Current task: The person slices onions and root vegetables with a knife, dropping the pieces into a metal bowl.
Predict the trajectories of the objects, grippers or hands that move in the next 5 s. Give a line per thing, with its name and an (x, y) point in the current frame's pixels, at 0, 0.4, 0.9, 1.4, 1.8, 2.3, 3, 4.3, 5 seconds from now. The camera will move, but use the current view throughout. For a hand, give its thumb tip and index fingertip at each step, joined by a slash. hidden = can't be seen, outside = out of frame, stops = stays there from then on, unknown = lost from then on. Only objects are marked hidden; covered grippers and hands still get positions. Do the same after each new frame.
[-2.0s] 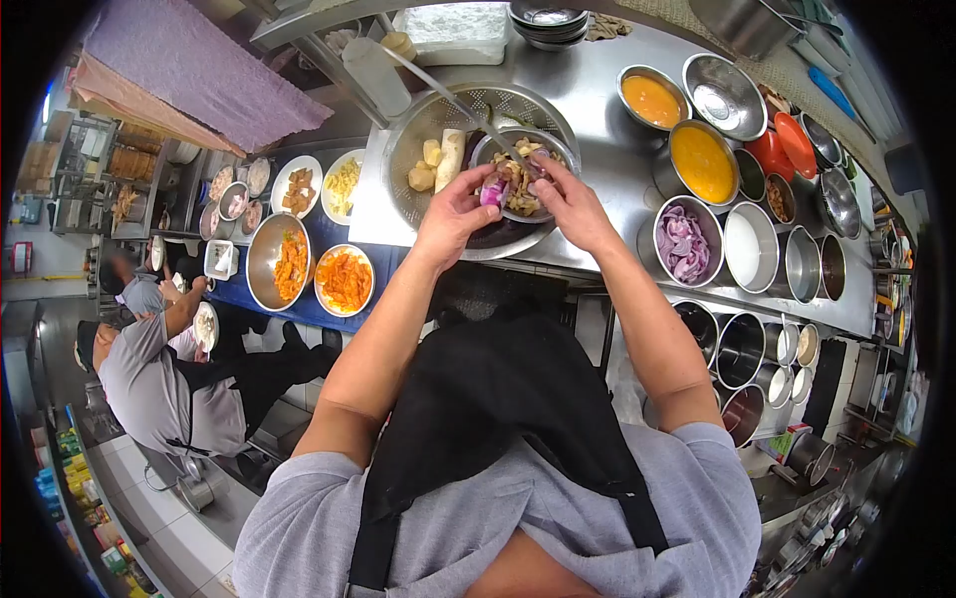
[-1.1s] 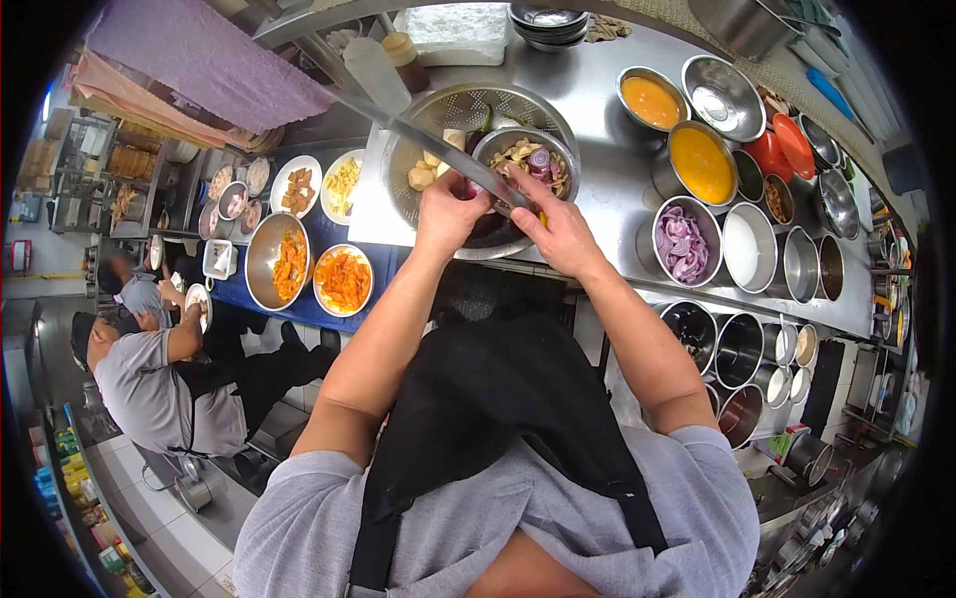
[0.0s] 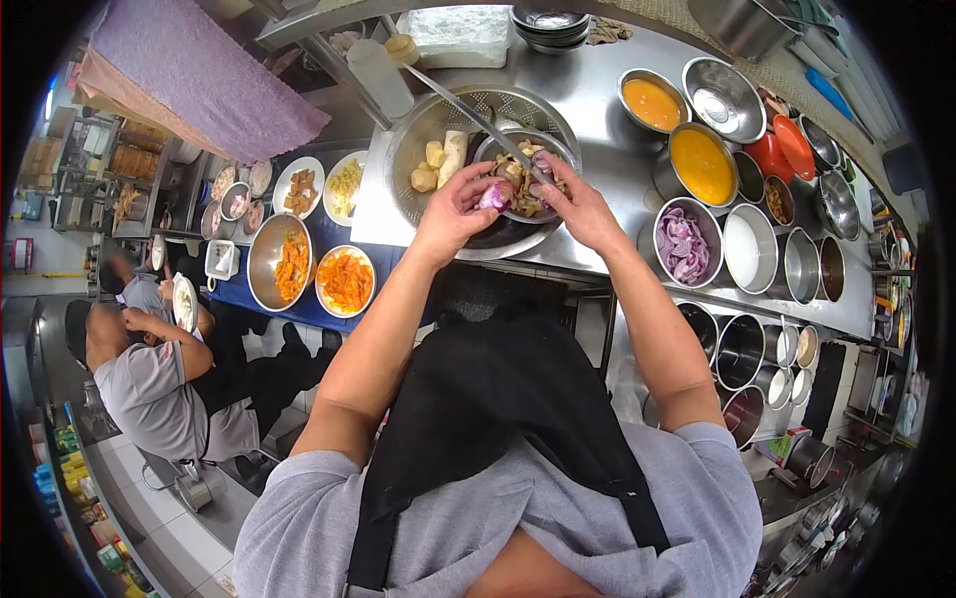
long knife with yellow handle: (497, 135) (459, 151) (450, 160) (496, 128) (475, 131) (468, 141) (445, 150) (491, 133) (443, 169)
red onion: (494, 196) (480, 190) (475, 194) (489, 187) (483, 181) (463, 177) (486, 179) (488, 192) (480, 191)
left hand: (497, 211)/(492, 166) (501, 200)/(489, 174) (493, 203)/(488, 177) (468, 180)/(491, 163) (480, 180)/(485, 163) (473, 179)/(466, 157) (481, 170)/(479, 159) (488, 188)/(487, 170) (492, 205)/(484, 178)
right hand: (541, 187)/(545, 160) (521, 206)/(533, 155) (507, 215)/(509, 185) (540, 180)/(550, 152) (524, 190)/(530, 161) (525, 207)/(531, 185) (497, 213)/(515, 162) (537, 193)/(548, 163) (504, 227)/(506, 183)

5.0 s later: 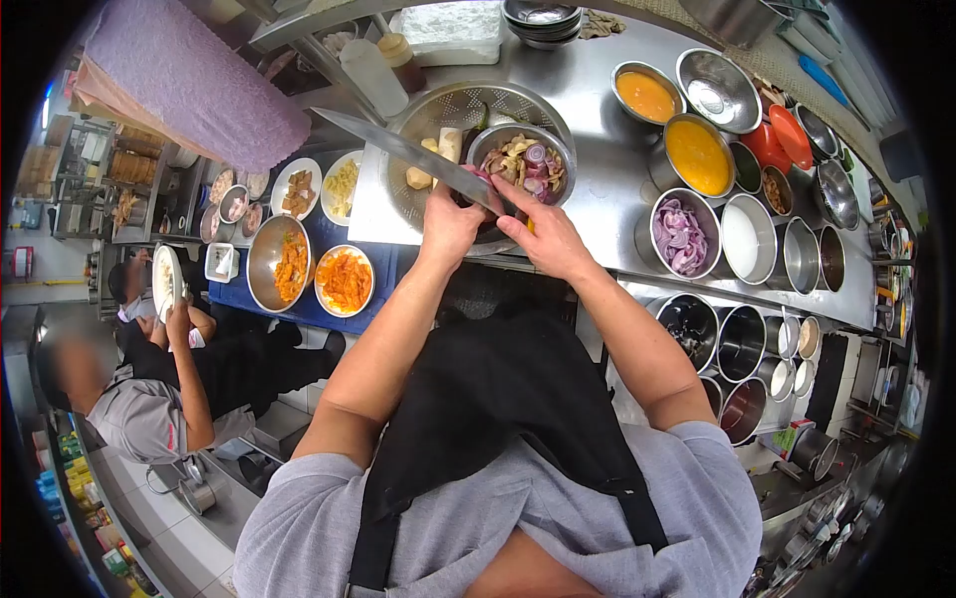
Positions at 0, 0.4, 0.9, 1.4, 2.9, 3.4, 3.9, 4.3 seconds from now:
long knife with yellow handle: (436, 164) (454, 137) (479, 138) (436, 166) (424, 181) (426, 169) (463, 137) (466, 145)
left hand: (486, 199)/(477, 172) (499, 210)/(483, 176) (490, 206)/(472, 174) (486, 198)/(473, 175) (468, 203)/(455, 171) (472, 200)/(472, 182) (481, 214)/(467, 170) (487, 206)/(472, 184)
right hand: (498, 220)/(499, 177) (513, 205)/(506, 182) (524, 200)/(527, 171) (497, 225)/(492, 183) (481, 227)/(487, 167) (488, 223)/(488, 174) (516, 202)/(510, 177) (516, 207)/(521, 159)

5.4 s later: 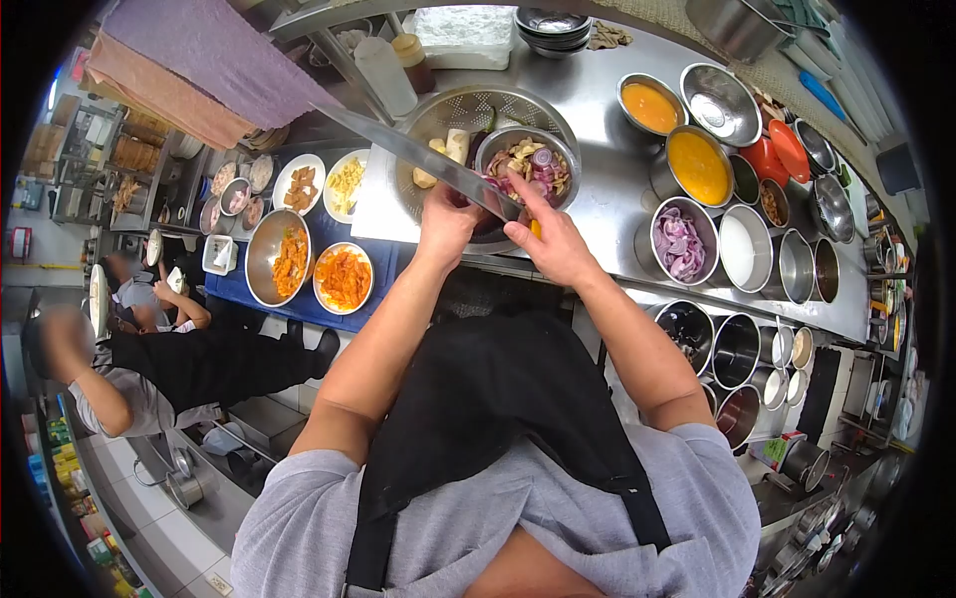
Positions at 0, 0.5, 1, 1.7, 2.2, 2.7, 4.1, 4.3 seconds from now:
long knife with yellow handle: (445, 169) (479, 136) (496, 144) (543, 140) (546, 142) (509, 131) (473, 137) (477, 134)
red onion: (476, 202) (491, 204) (456, 188) (431, 170) stops
red onion: hidden hidden hidden hidden hidden (498, 159) (508, 181) (511, 180)
left hand: (491, 200)/(483, 180) (494, 213)/(484, 181) (455, 190)/(457, 167) (510, 157)/(508, 157) (509, 169)/(516, 146) (482, 144)/(497, 135) (504, 168)/(517, 166) (509, 173)/(524, 174)
right hand: (506, 226)/(513, 174) (528, 198)/(524, 172) (540, 204)/(543, 172) (583, 208)/(588, 186) (586, 220)/(593, 199) (557, 204)/(562, 177) (525, 193)/(531, 160) (523, 188)/(533, 172)

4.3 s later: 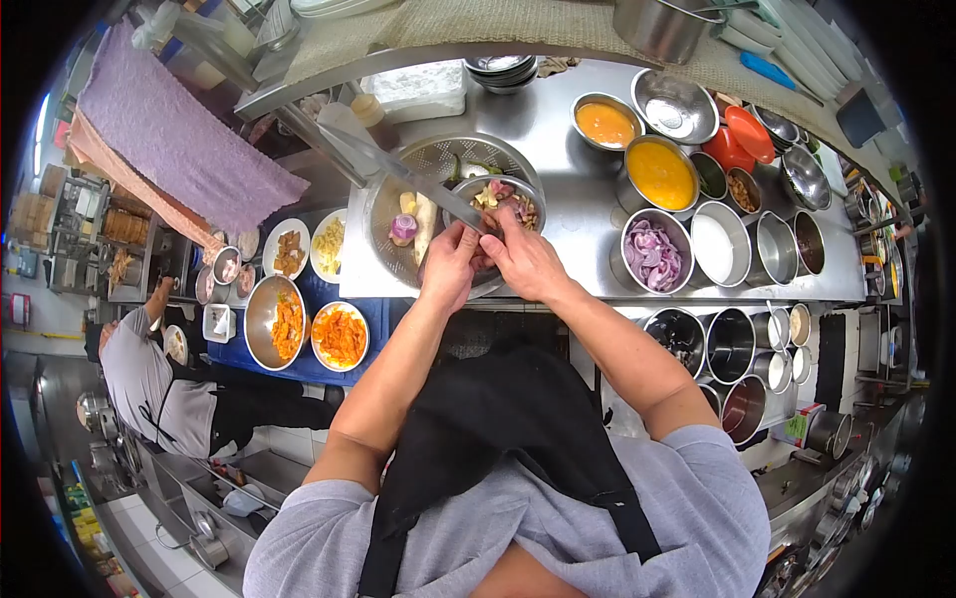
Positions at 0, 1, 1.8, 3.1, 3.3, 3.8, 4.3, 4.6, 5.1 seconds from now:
long knife with yellow handle: (435, 191) (467, 164) (455, 176) (442, 166) (439, 167) (461, 170) (458, 166) (433, 191) (424, 199)
red onion: (474, 228) (487, 217) (455, 211) (472, 216) (472, 219) (470, 225) (454, 230) (461, 224) (462, 235)
left hand: (470, 223)/(486, 220) (478, 205)/(492, 193) (458, 209)/(456, 194) (483, 222)/(472, 202) (483, 228)/(471, 204) (473, 231)/(464, 203) (470, 248)/(458, 208) (467, 230)/(464, 207) (467, 228)/(473, 221)
right hand: (484, 236)/(494, 217) (517, 209)/(503, 221) (507, 222)/(508, 199) (488, 215)/(494, 200) (489, 210)/(492, 200) (508, 206)/(492, 232) (505, 203)/(512, 204) (490, 229)/(497, 201) (480, 247)/(483, 207)

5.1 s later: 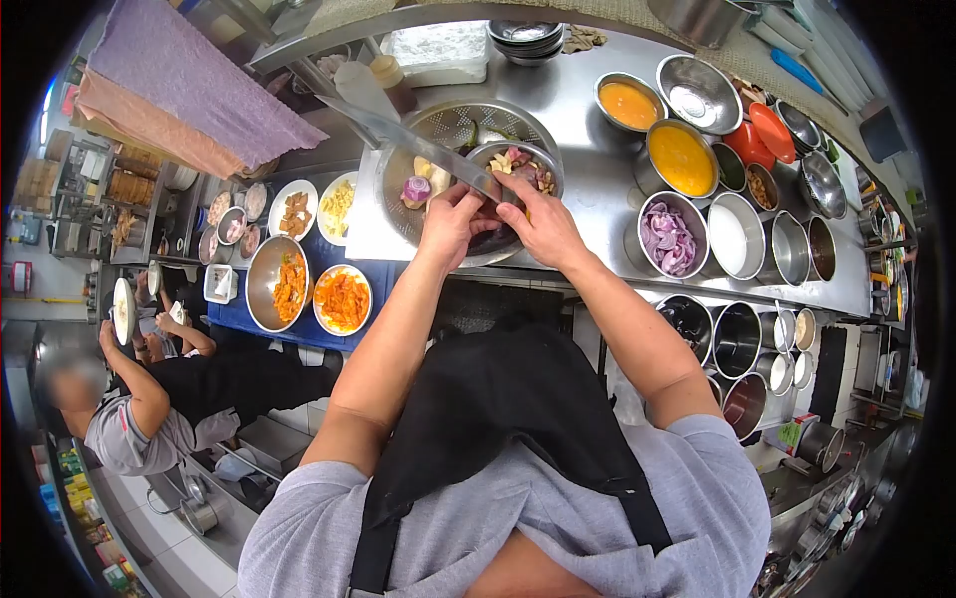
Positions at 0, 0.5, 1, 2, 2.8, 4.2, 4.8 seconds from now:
long knife with yellow handle: (442, 157) (437, 163) (467, 136) (439, 153) (480, 137) (479, 132) (454, 154)
left hand: (484, 190)/(490, 184) (474, 189)/(484, 183) (494, 206)/(488, 174) (469, 176)/(480, 173) (457, 188)/(463, 168) (485, 219)/(487, 176) (486, 203)/(483, 170)
right hand: (496, 210)/(502, 171) (493, 208)/(493, 173) (512, 177)/(508, 165) (491, 201)/(493, 165) (524, 184)/(529, 160) (519, 179)/(515, 153) (511, 204)/(500, 182)

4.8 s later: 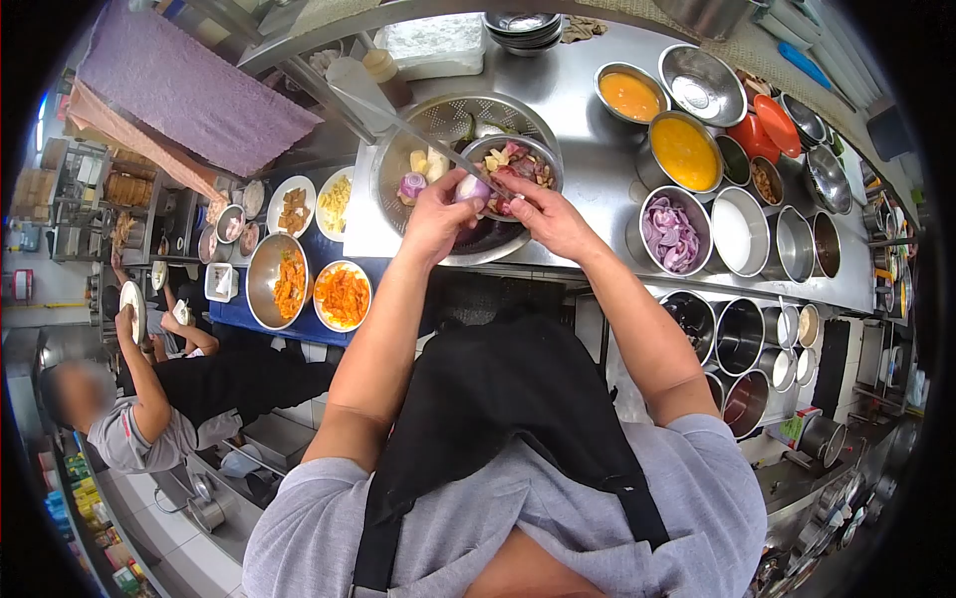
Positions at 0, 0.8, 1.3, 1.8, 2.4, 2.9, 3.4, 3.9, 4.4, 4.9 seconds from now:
long knife with yellow handle: (448, 152) (487, 121) (538, 140) (537, 147) (487, 142) (483, 140) (474, 154) (454, 138) (455, 137) (478, 125)
red onion: (472, 191) (390, 185) stops
red onion: hidden hidden hidden (502, 161) (479, 165) (474, 163) (456, 161) (476, 191) stops
left hand: (482, 203)/(479, 168) (507, 188)/(509, 176) (529, 183)/(519, 161) (506, 179)/(487, 151) (469, 146)/(489, 140) (481, 157)/(479, 143) (467, 155)/(459, 145) (483, 185)/(476, 178) (487, 195)/(475, 182) (455, 179)/(471, 161)
right hand: (508, 204)/(497, 180) (545, 185)/(541, 164) (570, 195)/(567, 173) (563, 197)/(561, 173) (536, 201)/(540, 175) (528, 202)/(530, 173) (528, 222)/(522, 196) (500, 191)/(506, 164) (494, 180)/(499, 168) (516, 166)/(521, 162)

